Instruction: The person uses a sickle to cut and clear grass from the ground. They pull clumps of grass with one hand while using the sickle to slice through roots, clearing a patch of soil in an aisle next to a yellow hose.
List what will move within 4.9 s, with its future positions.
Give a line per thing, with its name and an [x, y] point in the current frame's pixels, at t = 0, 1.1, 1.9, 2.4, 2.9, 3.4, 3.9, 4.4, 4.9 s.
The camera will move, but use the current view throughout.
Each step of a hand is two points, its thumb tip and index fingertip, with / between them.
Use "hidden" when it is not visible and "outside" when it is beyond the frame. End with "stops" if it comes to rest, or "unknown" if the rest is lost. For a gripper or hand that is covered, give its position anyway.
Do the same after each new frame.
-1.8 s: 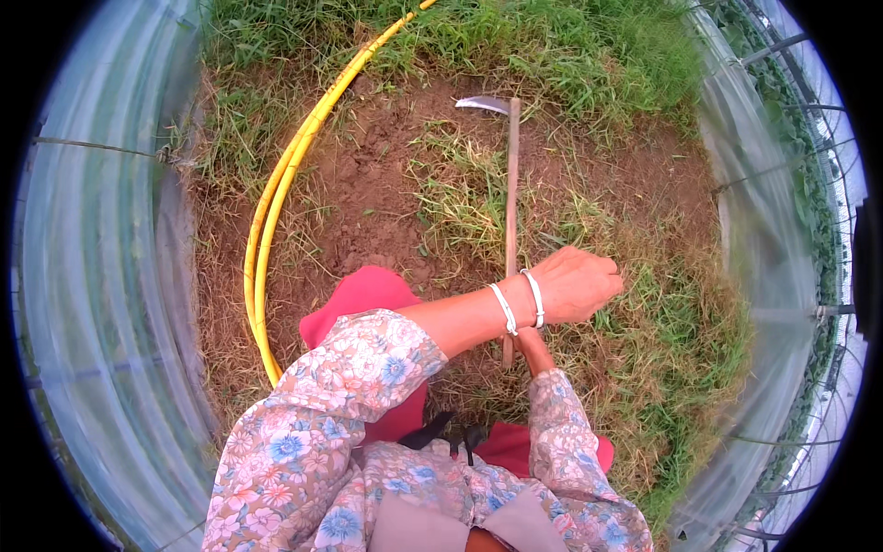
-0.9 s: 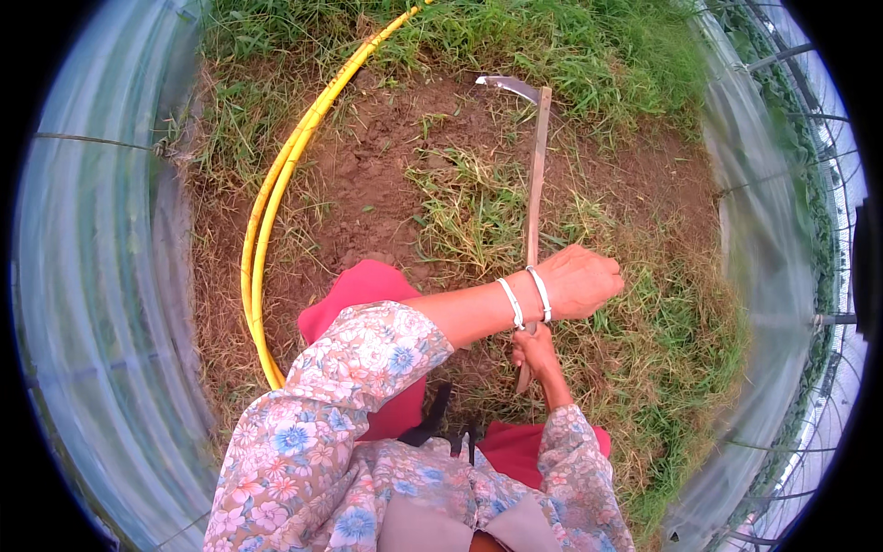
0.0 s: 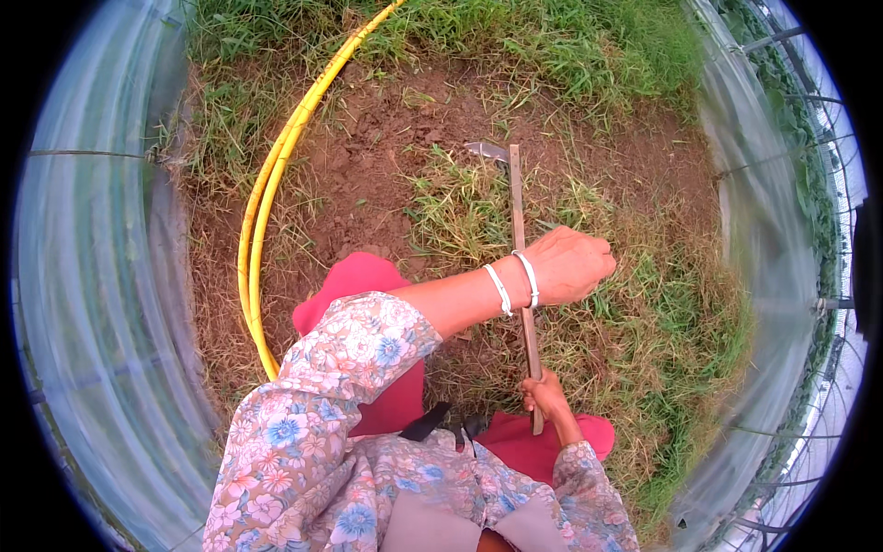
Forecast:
long wooden-handled sickle: [520, 255] [488, 242] [568, 211] [574, 224] [666, 335] [580, 234] [675, 368] [684, 412] [726, 335]
pile of cut green and dry grass: [466, 207] [466, 207] [466, 207] [466, 207] [600, 241] [597, 271] stops
left hand: [595, 279]/[595, 274] [588, 284]/[588, 279] [597, 298]/[599, 293] [600, 314]/[601, 308] [598, 326]/[599, 320] [579, 360]/[585, 359] [575, 300]/[582, 298] [573, 276]/[581, 275] [566, 287]/[575, 282]
right hand: [521, 381]/[524, 375] [507, 366]/[510, 361] [528, 328]/[532, 328] [552, 363]/[555, 356] [649, 455]/[663, 444] [614, 357]/[625, 349] [624, 482]/[636, 476] [707, 508]/[711, 501] [666, 455]/[672, 448]

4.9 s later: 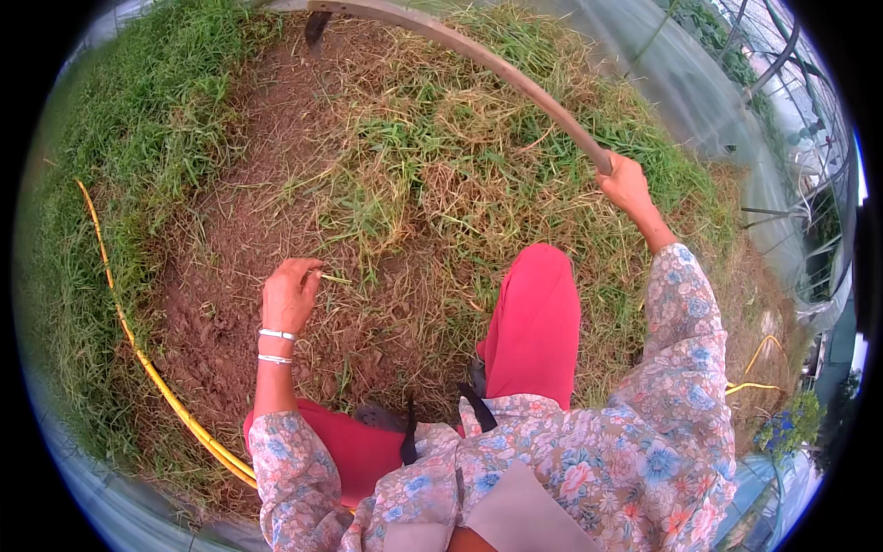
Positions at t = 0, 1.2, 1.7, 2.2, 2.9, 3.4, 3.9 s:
long wooden-handled sickle: [476, 52] [397, 174] [289, 169] [226, 231] [264, 226] [247, 235] [230, 242]
left hand: [317, 278]/[318, 264] [347, 321]/[345, 309] [247, 280]/[255, 270] [213, 258]/[222, 249] [213, 274]/[219, 261] stops
right hand: [602, 172]/[599, 159] [463, 221]/[477, 226] [328, 248]/[336, 249] [233, 282]/[237, 297] [272, 278]/[274, 297] [267, 291]/[271, 309] [250, 310]/[257, 326]

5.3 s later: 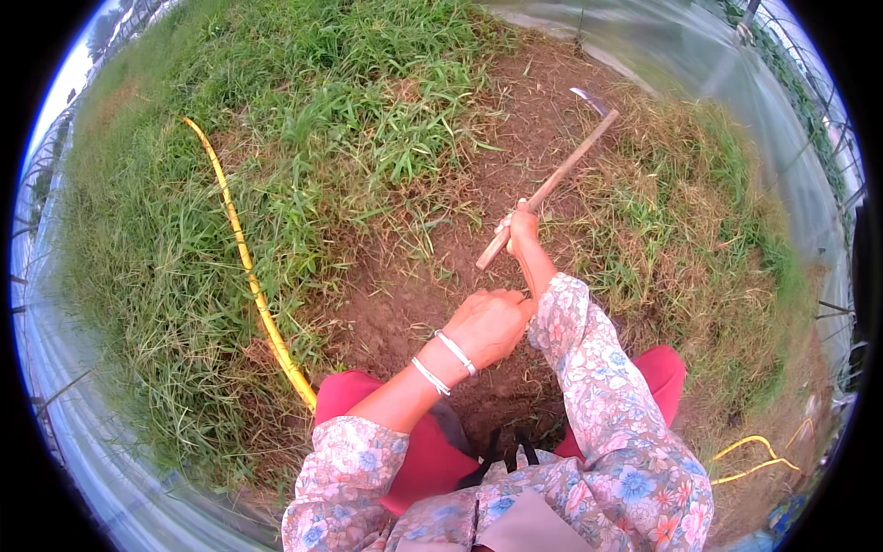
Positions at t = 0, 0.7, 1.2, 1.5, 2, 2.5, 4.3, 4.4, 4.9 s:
long wooden-handled sickle: [563, 171] [483, 266] [482, 282] [519, 230] [496, 255] [489, 277] [586, 198] [538, 227] [499, 269]
left hand: [522, 324]/[532, 309] [515, 300]/[514, 292] [528, 313]/[531, 302] [531, 307]/[533, 300] [537, 300]/[538, 294] [549, 311]/[551, 305] [571, 361]/[568, 354] [566, 388]/[566, 375] [569, 428]/[572, 413]
right hand: [523, 212]/[514, 231] [522, 365]/[529, 381] [526, 361]/[534, 373] [519, 325]/[520, 334] [532, 343]/[537, 358] [526, 343]/[531, 355] [567, 299]/[567, 319] [535, 321]/[534, 338] [512, 351]/[522, 356]

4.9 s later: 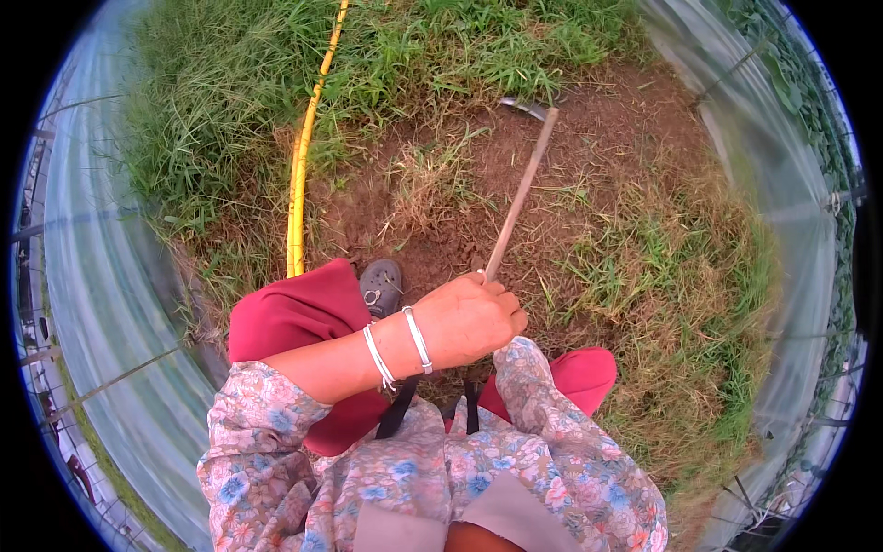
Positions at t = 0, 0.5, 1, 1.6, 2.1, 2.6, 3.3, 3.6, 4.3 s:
long wooden-handled sickle: [520, 196] [493, 201] [506, 253] [639, 181] [621, 184] [565, 168] [538, 149] [512, 172] [518, 130]
left hand: [494, 325]/[505, 313] [493, 336]/[507, 324] [511, 299]/[523, 283] [458, 336]/[478, 309] [440, 329]/[471, 298] [440, 339]/[468, 308] [460, 354]/[479, 331] [449, 350]/[481, 318] [447, 353]/[470, 328]
right hand: [485, 267]/[489, 279] [479, 270]/[474, 283] [488, 340]/[487, 349] [582, 186]/[572, 196] [566, 199]/[557, 209] [525, 218]/[520, 230] [486, 213]/[484, 226] [491, 262]/[492, 271] [468, 202]/[467, 215]

